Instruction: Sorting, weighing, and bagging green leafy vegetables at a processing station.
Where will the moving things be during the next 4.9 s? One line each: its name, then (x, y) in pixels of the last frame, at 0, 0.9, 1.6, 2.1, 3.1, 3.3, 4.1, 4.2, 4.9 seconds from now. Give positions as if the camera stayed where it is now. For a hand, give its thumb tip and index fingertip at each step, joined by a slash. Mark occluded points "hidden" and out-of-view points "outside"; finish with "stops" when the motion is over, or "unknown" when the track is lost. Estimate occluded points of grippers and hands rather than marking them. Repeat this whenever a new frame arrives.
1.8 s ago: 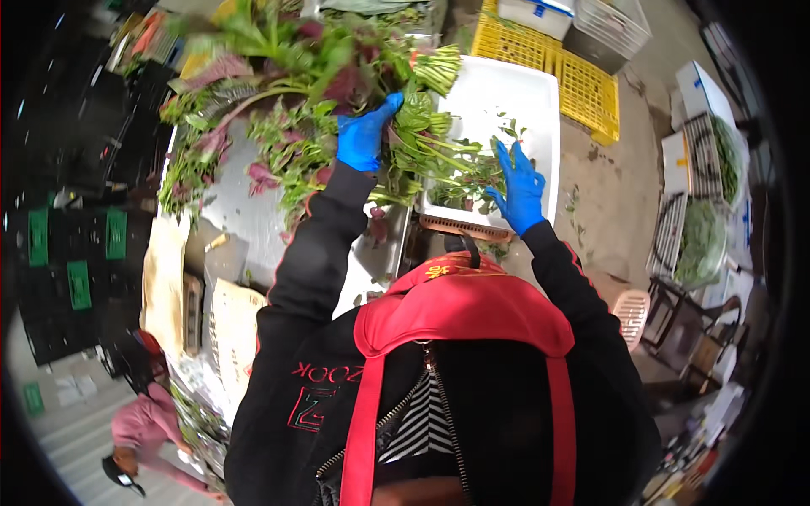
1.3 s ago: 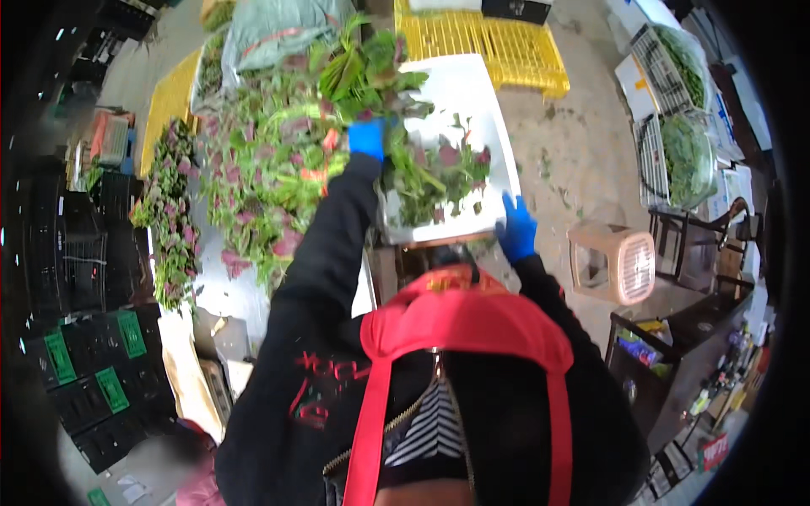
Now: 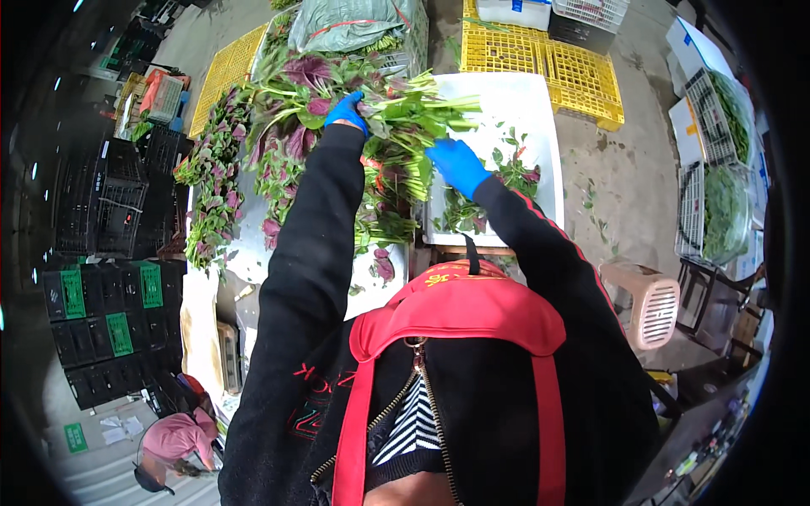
bunch of red-green amaranth: (354, 109) (336, 118) (323, 129) (317, 132) (309, 173) (311, 179) (320, 160) (328, 155) (392, 129)
left hand: (362, 90)/(363, 92) (341, 106)/(337, 118) (329, 111)/(331, 115) (313, 117)/(319, 117) (276, 165)/(287, 151) (278, 174)/(290, 159) (311, 149)/(320, 142) (326, 140)/(331, 140) (401, 114)/(405, 115)
right hand: (441, 166)/(432, 156) (429, 134)/(414, 123) (399, 132)/(391, 114) (462, 152)/(465, 145) (513, 185)/(516, 181) (468, 157)/(467, 157) (478, 153)/(483, 124) (442, 145)/(434, 115) (415, 217)/(404, 208)

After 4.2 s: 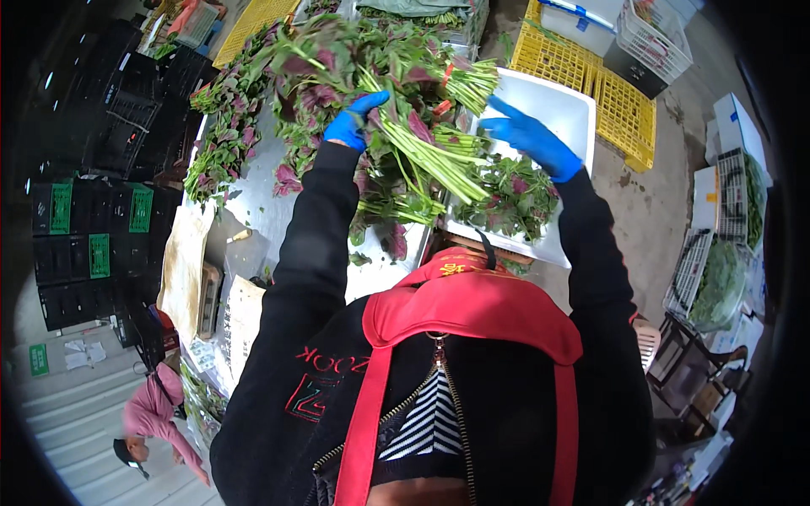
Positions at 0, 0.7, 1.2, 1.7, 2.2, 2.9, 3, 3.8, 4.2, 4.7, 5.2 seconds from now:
bunch of red-green amaranth: (370, 114) (450, 106) (506, 107) (560, 173) (524, 141) (394, 141) (386, 141) (365, 231) (289, 215) (237, 303) (261, 296)
left hand: (375, 97)/(379, 98) (465, 95)/(467, 97) (528, 82)/(528, 96) (467, 137)/(478, 147) (525, 161)/(534, 169) (405, 158)/(420, 156) (395, 160)/(412, 158) (347, 254)/(347, 227) (274, 298)/(268, 279) (246, 348)/(235, 340) (270, 337)/(248, 324)
right hand: (502, 139)/(497, 106) (459, 204)/(445, 191) (499, 196)/(486, 189) (560, 188)/(544, 181) (521, 210)/(507, 209) (480, 213)/(460, 187) (486, 201)/(468, 177) (464, 263)/(456, 260) (421, 293)/(414, 286) (365, 352)/(357, 341) (365, 353)/(359, 339)

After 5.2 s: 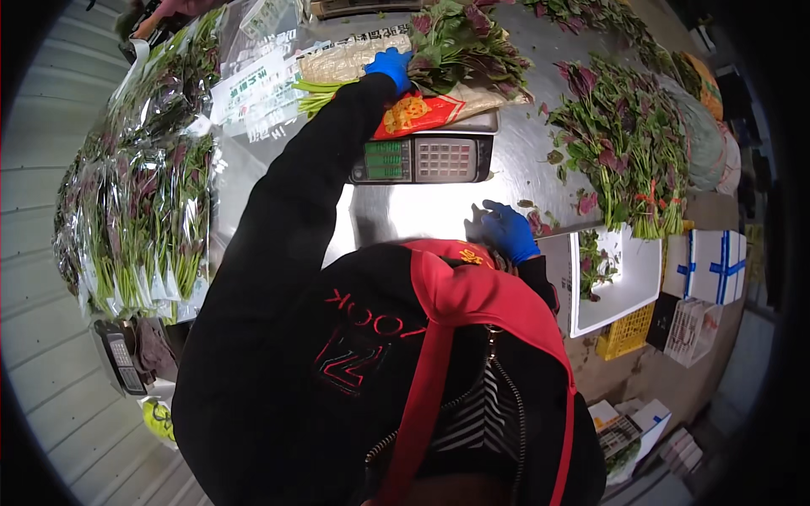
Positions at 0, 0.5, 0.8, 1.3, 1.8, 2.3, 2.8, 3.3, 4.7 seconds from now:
bunch of red-green amaranth: hidden hidden hidden (601, 174) (594, 163) (577, 149) (621, 133) (666, 156) (655, 153)
left hand: (413, 93)/(409, 58) (366, 94)/(358, 50) (351, 85)/(342, 66) (460, 131)/(465, 128) (572, 192)/(573, 200) (581, 152)/(586, 157) (627, 121)/(636, 125) (675, 142)/(681, 149) (642, 123)/(649, 127)
right hand: (488, 220)/(489, 205) (492, 228)/(493, 213) (489, 227)/(490, 214) (582, 226)/(588, 221) (595, 196)/(617, 183) (572, 215)/(590, 193) (621, 257)/(624, 249) (685, 229)/(685, 216) (660, 232)/(668, 233)

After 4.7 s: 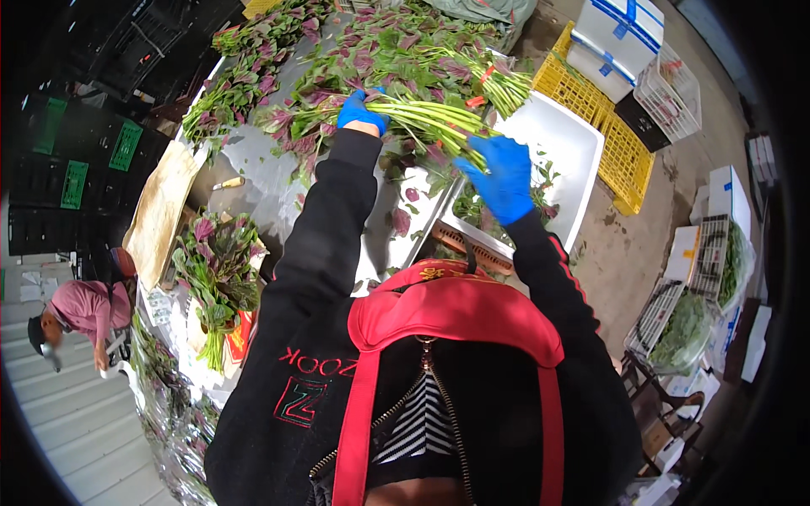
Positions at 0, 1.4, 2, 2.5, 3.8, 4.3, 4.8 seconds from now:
bunch of red-green amaranth: (380, 111) (348, 134) (339, 133) (346, 129) (397, 154) (396, 172) (421, 167)
left hand: (361, 92)/(369, 84) (325, 118)/(348, 99) (316, 118)/(330, 104) (336, 120)/(349, 110) (357, 147)/(402, 163) (398, 192)/(410, 199) (381, 207)/(391, 203)
right hand: (472, 161)/(481, 150) (418, 191)/(405, 167) (479, 182)/(469, 157) (414, 193)/(391, 180) (419, 179)/(404, 182) (415, 200)/(407, 196) (427, 193)/(417, 196)

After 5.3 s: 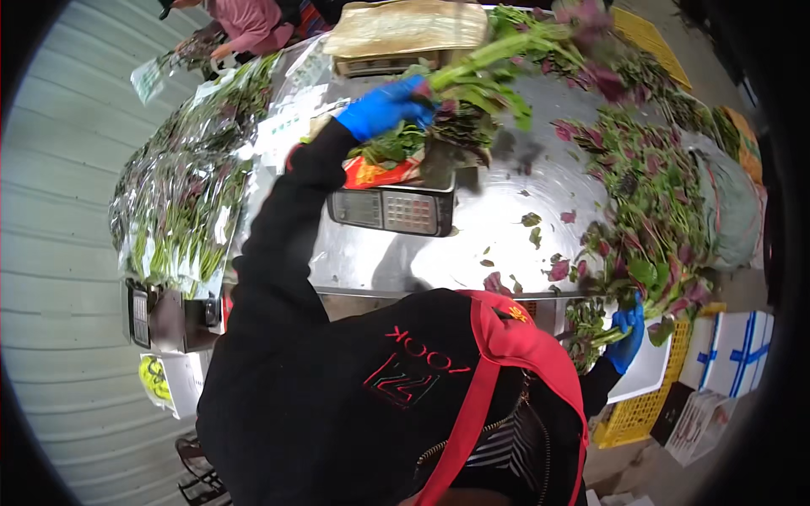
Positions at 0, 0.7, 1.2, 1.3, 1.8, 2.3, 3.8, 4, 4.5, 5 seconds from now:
bunch of red-green amaranth: (639, 285) (603, 282) (594, 293) (595, 292) (586, 252) (521, 230) (536, 239) (564, 255) (579, 263) (576, 263)
small handful of amaranth stalks: (500, 57) (411, 114) (406, 111) (406, 111) (406, 111) (406, 111) hidden hidden hidden hidden
single amaranth stalk: hidden hidden hidden hidden hidden hidden (457, 142) (400, 74) (392, 117) hidden
left hand: (425, 110)/(437, 98) (339, 148)/(346, 133) (318, 154)/(325, 129) (319, 154)/(325, 130) (367, 167)/(373, 162) (504, 232)/(497, 249) (393, 140)/(409, 136) (328, 103)/(342, 96) (323, 141)/(331, 128) (314, 128)/(324, 114)
right hand: (639, 309)/(635, 294) (597, 306)/(597, 288) (587, 309)/(586, 290) (586, 309)/(588, 289) (567, 287)/(567, 270) (529, 248)/(500, 239) (518, 271)/(522, 266) (547, 279)/(545, 273) (563, 289)/(564, 279) (559, 285)/(557, 279)

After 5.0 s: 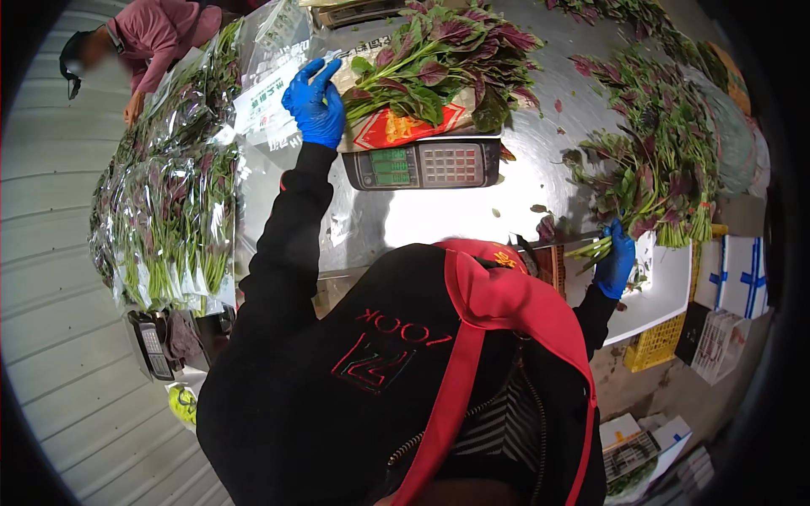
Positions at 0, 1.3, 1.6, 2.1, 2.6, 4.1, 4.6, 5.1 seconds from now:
bunch of red-green amaranth: (630, 202) (473, 44) (394, 57) (388, 56) (404, 65) (422, 84) (429, 96) (434, 103)
loose amaranth leaf scraps: (544, 225) (549, 165) (535, 171) (535, 171) (548, 205) hidden hidden hidden
left hand: (328, 82)/(342, 62) (479, 65)/(492, 76) (391, 75)/(410, 83) (385, 71)/(397, 80) (392, 82)/(407, 85) (418, 101)/(433, 97) (428, 105)/(445, 106) (436, 109)/(452, 112)
right hand: (618, 225)/(613, 219) (548, 183)/(566, 160) (600, 125)/(614, 112) (520, 105)/(524, 82) (519, 216)/(515, 186) (533, 150)/(555, 116) (504, 207)/(494, 192) (567, 205)/(576, 182)

